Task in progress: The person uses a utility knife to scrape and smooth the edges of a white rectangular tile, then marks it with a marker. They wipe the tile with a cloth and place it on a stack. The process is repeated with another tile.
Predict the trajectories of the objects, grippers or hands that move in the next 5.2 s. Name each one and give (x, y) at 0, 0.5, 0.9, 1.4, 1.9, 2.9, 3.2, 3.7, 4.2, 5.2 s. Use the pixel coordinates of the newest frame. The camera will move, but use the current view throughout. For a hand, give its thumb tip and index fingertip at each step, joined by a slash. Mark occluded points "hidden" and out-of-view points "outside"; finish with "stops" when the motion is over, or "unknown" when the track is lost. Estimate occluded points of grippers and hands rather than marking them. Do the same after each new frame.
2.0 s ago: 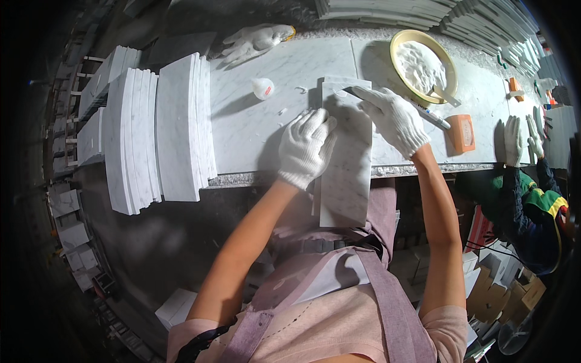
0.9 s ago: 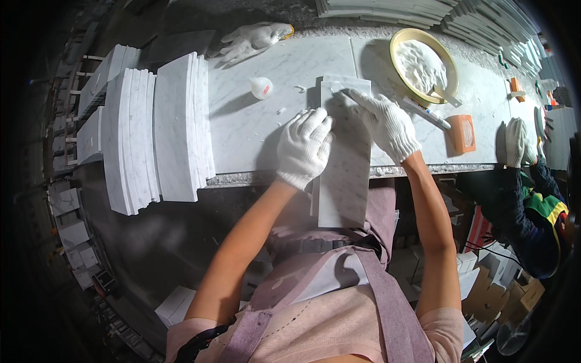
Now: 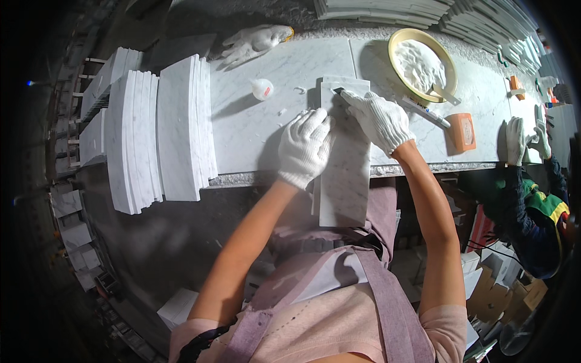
utility knife blade: (341, 93) (357, 113) (384, 135) (410, 119) (402, 110) stops
small plastic glue bottle: (262, 89) (262, 89) (262, 89) (257, 89) (276, 87) (313, 86) (314, 86) (316, 86) (319, 86) (304, 83)
left hand: (331, 136)/(332, 121) (328, 136)/(327, 121) (323, 133)/(323, 119) (267, 93)/(246, 90) (283, 93)/(269, 79) (299, 91)/(308, 75) (299, 91)/(311, 74) (299, 90)/(315, 74) (303, 87)/(315, 74) (292, 94)/(293, 74)
right hand: (354, 112)/(346, 95) (362, 137)/(363, 110) (379, 160)/(383, 138) (404, 138)/(414, 120) (394, 126)/(405, 108) stops

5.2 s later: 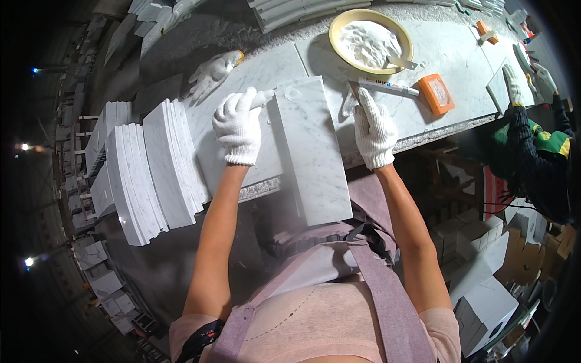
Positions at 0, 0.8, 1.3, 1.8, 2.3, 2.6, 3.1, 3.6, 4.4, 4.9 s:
small plastic glue bottle: (261, 98) (224, 101) stops
left hand: (257, 110)/(250, 92) (234, 104)/(219, 103) (243, 126)/(220, 118) (291, 127)/(276, 107) (300, 111)/(286, 90) (296, 104)/(278, 83) (287, 99)/(265, 84) (296, 107)/(275, 86) (304, 96)/(290, 72) (315, 126)/(306, 100)

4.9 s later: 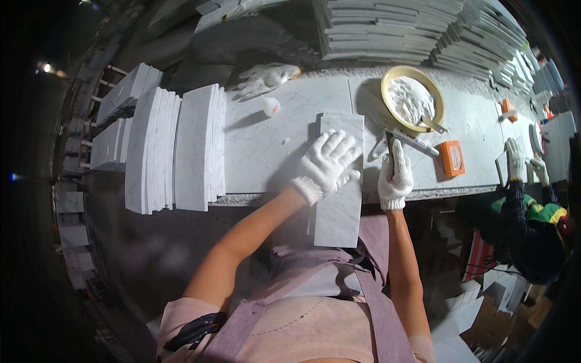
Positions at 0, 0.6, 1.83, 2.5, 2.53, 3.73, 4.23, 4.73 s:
white rectangular marble tile: (340, 180) (343, 175) (333, 179) (339, 156) (333, 160) (319, 165) stops
utility knife blade: (390, 142) (376, 213) (396, 135) (409, 155) (406, 154) (401, 152) (377, 139) (364, 136)
left hand: (346, 158)/(346, 133) (322, 214)/(316, 202) (313, 197)/(310, 190) (315, 174)/(311, 160) (310, 178)/(307, 165) (345, 179)/(338, 140) (342, 188)/(349, 156) (343, 187)/(350, 160)
right hand: (391, 158)/(397, 139) (377, 226)/(375, 217) (396, 150)/(392, 149) (407, 167)/(401, 164) (403, 167)/(397, 165) (402, 167)/(401, 158) (387, 154)/(386, 140) (382, 147)/(374, 135)

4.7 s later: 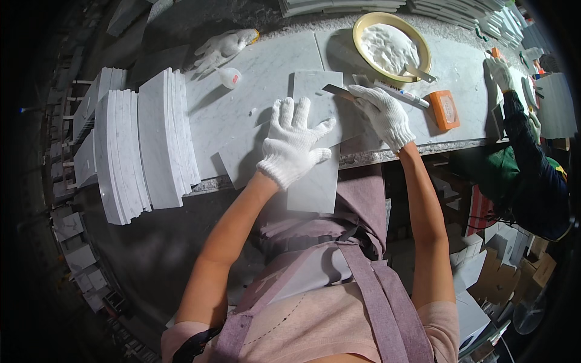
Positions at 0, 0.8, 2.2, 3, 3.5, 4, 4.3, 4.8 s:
utility knife blade: (340, 93) (337, 87) (341, 105) (381, 174) (389, 177) (384, 175) stops
left hand: (325, 152)/(328, 121) (325, 153)/(332, 125) (324, 153)/(332, 125) (335, 157)/(344, 127) (356, 139)/(356, 109) (354, 143)/(356, 121) (351, 149)/(354, 133) (351, 149)/(353, 141)
right hand: (363, 102)/(353, 90) (362, 100)/(350, 88) (365, 107)/(352, 96) (376, 189)/(371, 188) stops

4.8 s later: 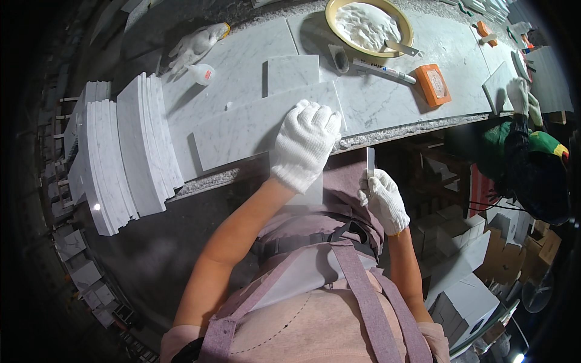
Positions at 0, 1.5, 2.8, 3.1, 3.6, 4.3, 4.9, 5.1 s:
utility knife blade: (370, 162) (370, 165) (359, 38) (361, 38) (365, 41) (343, 98) (377, 101) (384, 107)
left hand: (334, 134)/(335, 125) (324, 140)/(327, 136) (321, 132)/(330, 118) (323, 131)/(330, 116) (321, 130)/(334, 115) (331, 130)/(334, 113) (324, 137)/(327, 126) (323, 133)/(327, 122)
right hand: (370, 177)/(364, 175) (371, 180)/(367, 179) (372, 42)/(370, 40) (372, 42)/(372, 39) (379, 49)/(378, 45) (358, 112)/(360, 97) (376, 121)/(366, 112) (378, 125)/(369, 120)

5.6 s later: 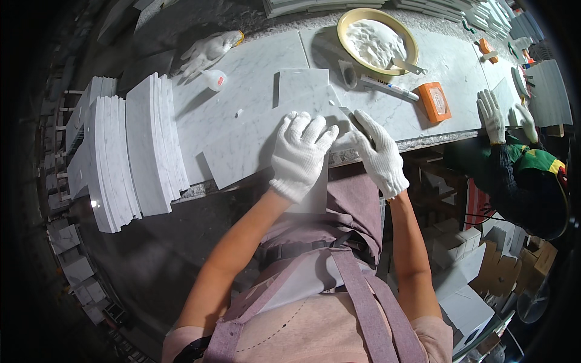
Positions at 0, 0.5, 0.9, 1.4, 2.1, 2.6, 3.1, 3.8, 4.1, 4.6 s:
utility knife blade: (351, 118) (339, 108) (336, 102) (337, 99) (338, 108) (381, 115) (359, 123) (350, 128) (348, 129) (344, 129)
small plastic glue bottle: (215, 80) (215, 80) (215, 80) (215, 80) (215, 80) (215, 80) (215, 80) (216, 80) (235, 78) (295, 95)
left hand: (323, 143)/(331, 129) (320, 145)/(328, 131) (320, 145)/(327, 133) (319, 146)/(330, 131) (322, 145)/(330, 132) (328, 140)/(334, 126) (327, 140)/(328, 131) (226, 82)/(210, 86) (242, 85)/(228, 74) (277, 107)/(293, 87)
right hand: (357, 134)/(358, 114) (351, 128)/(347, 110) (349, 123)/(342, 104) (349, 122)/(342, 104) (350, 129)/(344, 112) (380, 135)/(386, 115) (362, 155)/(357, 129) (357, 157)/(354, 128) (355, 154)/(354, 130) (352, 147)/(353, 128)

